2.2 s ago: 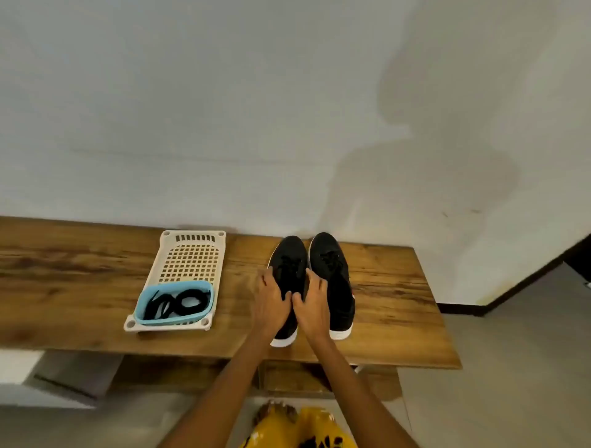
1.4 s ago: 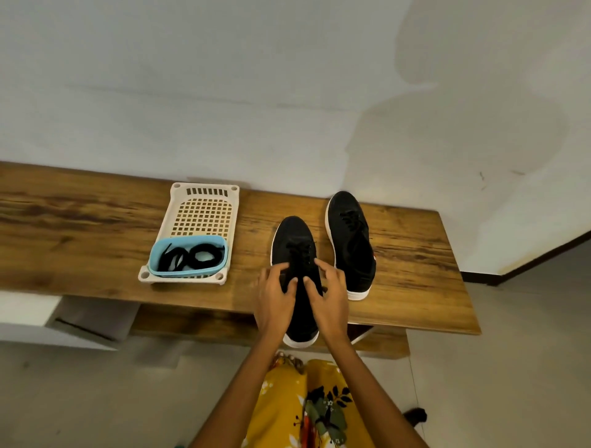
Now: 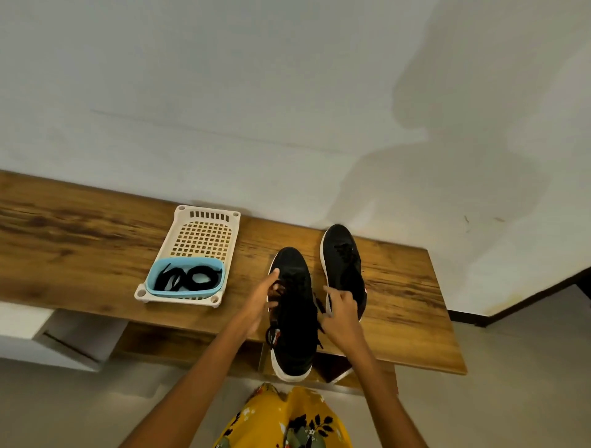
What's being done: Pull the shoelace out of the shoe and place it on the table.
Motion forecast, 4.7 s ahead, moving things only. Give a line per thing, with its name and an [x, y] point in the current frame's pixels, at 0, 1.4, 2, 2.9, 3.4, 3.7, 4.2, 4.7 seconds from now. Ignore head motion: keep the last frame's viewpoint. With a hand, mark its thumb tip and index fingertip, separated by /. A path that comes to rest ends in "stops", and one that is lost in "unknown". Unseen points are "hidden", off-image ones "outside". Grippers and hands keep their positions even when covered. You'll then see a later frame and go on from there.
black shoelace: [295, 294] [310, 292] [292, 293] [287, 287] [291, 291] [282, 289] [283, 284] [294, 277]
left hand: [279, 272]/[289, 281] [294, 296]/[296, 286] [274, 280]/[282, 288] [302, 289]/[299, 301] [288, 271]/[285, 285] [260, 263]/[270, 270] [276, 266]/[283, 269] [301, 303]/[308, 296]
right hand: [323, 309]/[323, 286] [320, 278]/[315, 268] [300, 311]/[314, 288] [279, 257]/[279, 263] [312, 319]/[323, 299] [317, 323]/[325, 308] [294, 306]/[295, 297] [297, 262]/[298, 269]

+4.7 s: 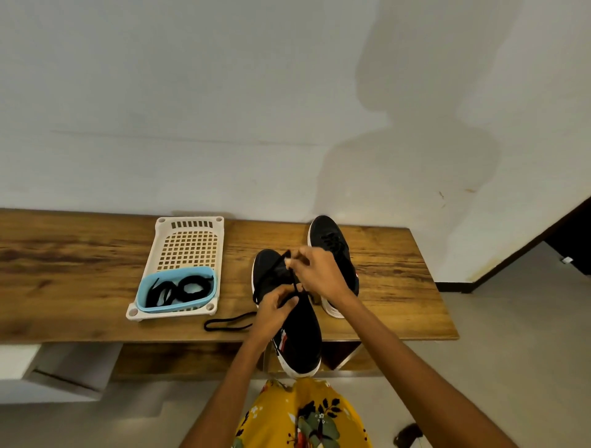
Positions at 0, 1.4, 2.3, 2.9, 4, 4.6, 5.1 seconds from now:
black sneaker with white sole: [290, 313] [286, 316] [278, 315] [276, 311] stops
black shoelace: [286, 272] [281, 284] [288, 274] [299, 261] [280, 271] [282, 269] [286, 271]
left hand: [297, 297]/[303, 289] [282, 300]/[275, 280] [312, 258]/[310, 259] [282, 264]/[292, 283] [267, 295]/[272, 278] [274, 279]/[272, 284] [288, 276]/[287, 278]
right hand: [287, 258]/[289, 264] [288, 298]/[292, 287] [287, 291]/[298, 284] [331, 216]/[323, 221] [287, 298]/[292, 279] [296, 296]/[292, 285] [272, 287]/[272, 288]

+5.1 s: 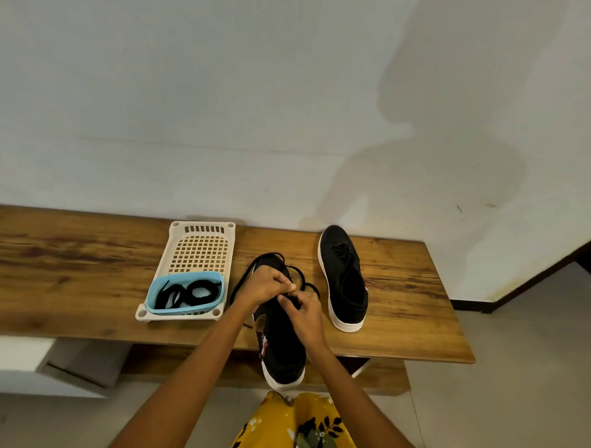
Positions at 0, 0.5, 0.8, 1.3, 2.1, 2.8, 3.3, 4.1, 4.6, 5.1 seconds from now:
black shoelace: [293, 281] [294, 275] [295, 274] [300, 269] [295, 276] [302, 279] [301, 279] [291, 271] [288, 284] [285, 272]
left hand: [295, 287]/[293, 289] [286, 299]/[287, 293] [292, 263]/[294, 265] [279, 262]/[289, 287] [274, 269]/[280, 274] [286, 316]/[284, 286] [275, 300]/[278, 288] [270, 284]/[279, 291] [289, 288]/[290, 296] [281, 279]/[289, 281]
right hand: [278, 296]/[278, 298] [299, 264]/[296, 269] [284, 297]/[279, 290] [306, 233]/[303, 241] [293, 260]/[291, 269] [306, 305]/[312, 289] [295, 309]/[299, 295] [277, 291]/[278, 288] [257, 264]/[259, 270] [282, 285]/[287, 290]

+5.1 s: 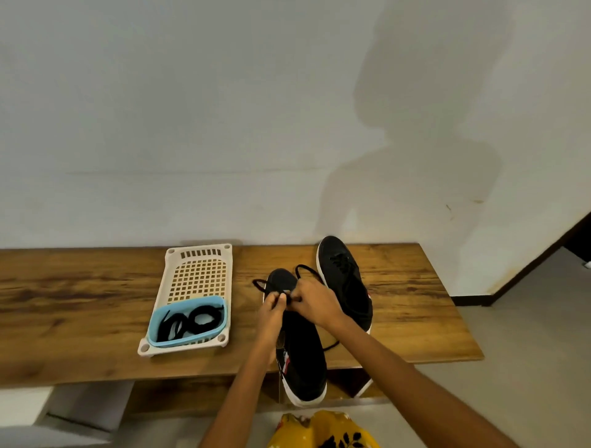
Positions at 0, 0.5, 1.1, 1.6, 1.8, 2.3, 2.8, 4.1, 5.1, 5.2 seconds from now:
black shoelace: [287, 288] [282, 274] [295, 289] [301, 293] [304, 287] [288, 298] [285, 295] [288, 299] [279, 276] [276, 270]
left hand: [284, 296]/[292, 297] [285, 296]/[294, 295] [309, 331]/[284, 304] [290, 319]/[294, 291] [298, 302]/[295, 301] [273, 291]/[277, 295] [276, 293]/[284, 296] [286, 290]/[291, 294] [285, 290]/[290, 290] [296, 297]/[299, 296]
right hand: [286, 302]/[292, 306] [275, 245]/[280, 250] [308, 309]/[310, 293] [315, 305]/[316, 303] [314, 304]/[313, 303] [297, 310]/[295, 302] [294, 301]/[295, 298] [290, 296]/[292, 300] [266, 253]/[275, 264] [258, 223]/[258, 227]

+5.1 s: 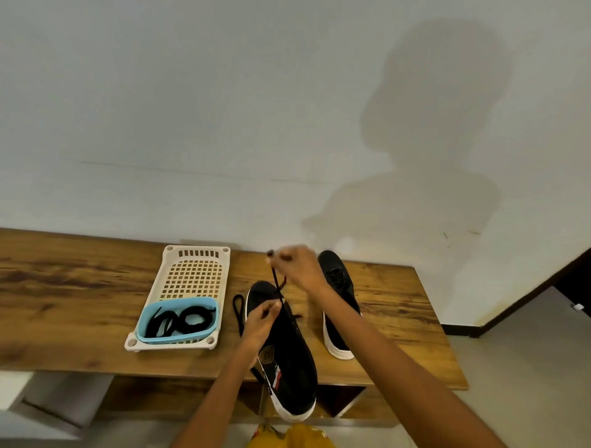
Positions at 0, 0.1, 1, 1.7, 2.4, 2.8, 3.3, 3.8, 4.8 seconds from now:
black sneaker with white sole: [283, 349] [283, 350] [289, 353] [292, 350] [293, 356] [287, 354] [288, 348] stops
black shoelace: [277, 285] [276, 278] [270, 311] [285, 318] [284, 321] [286, 305] [296, 294] [292, 298] [297, 302]
left hand: [280, 299]/[286, 299] [290, 307]/[294, 306] [275, 326]/[236, 309] [277, 323]/[281, 311] [301, 303]/[297, 303] [299, 293]/[297, 313] [296, 308]/[293, 306] [311, 276]/[313, 288] [278, 319]/[284, 302]
right hand: [267, 260]/[275, 272] [263, 230]/[263, 234] [307, 323]/[307, 315] [315, 325]/[312, 320] [302, 329]/[298, 320] [288, 311]/[292, 329] [311, 290]/[303, 291] [288, 310]/[288, 318] [297, 313]/[299, 314]

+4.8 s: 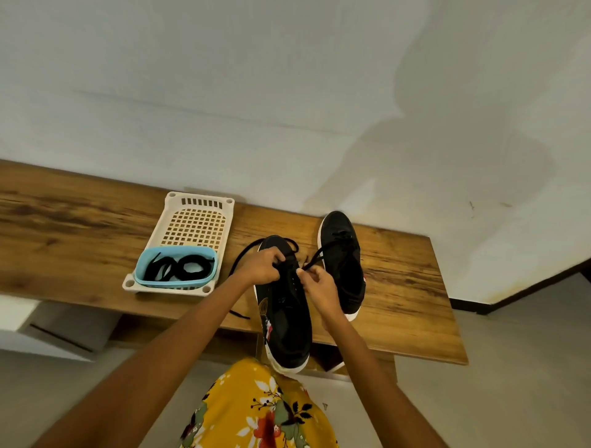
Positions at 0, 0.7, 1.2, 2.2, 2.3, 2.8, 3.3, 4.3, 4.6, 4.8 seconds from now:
black shoelace: [296, 260] [293, 255] [294, 257] [272, 257] [266, 254] [292, 263] [300, 251] [296, 245] [292, 250] [291, 243]
left hand: [275, 275]/[283, 259] [283, 262]/[279, 261] [295, 256]/[292, 267] [265, 207]/[266, 235] [269, 190]/[255, 217] [290, 272]/[288, 265] [314, 231]/[313, 231] [287, 256]/[282, 258] [284, 252]/[281, 256] [274, 246]/[277, 255]
right hand: [296, 270]/[298, 272] [299, 283]/[291, 277] [284, 272]/[279, 279] [300, 271]/[295, 265] [300, 271]/[295, 264] [303, 257]/[297, 252] [281, 272]/[280, 262] [306, 244]/[304, 240] [275, 266]/[276, 269] [287, 250]/[284, 255]

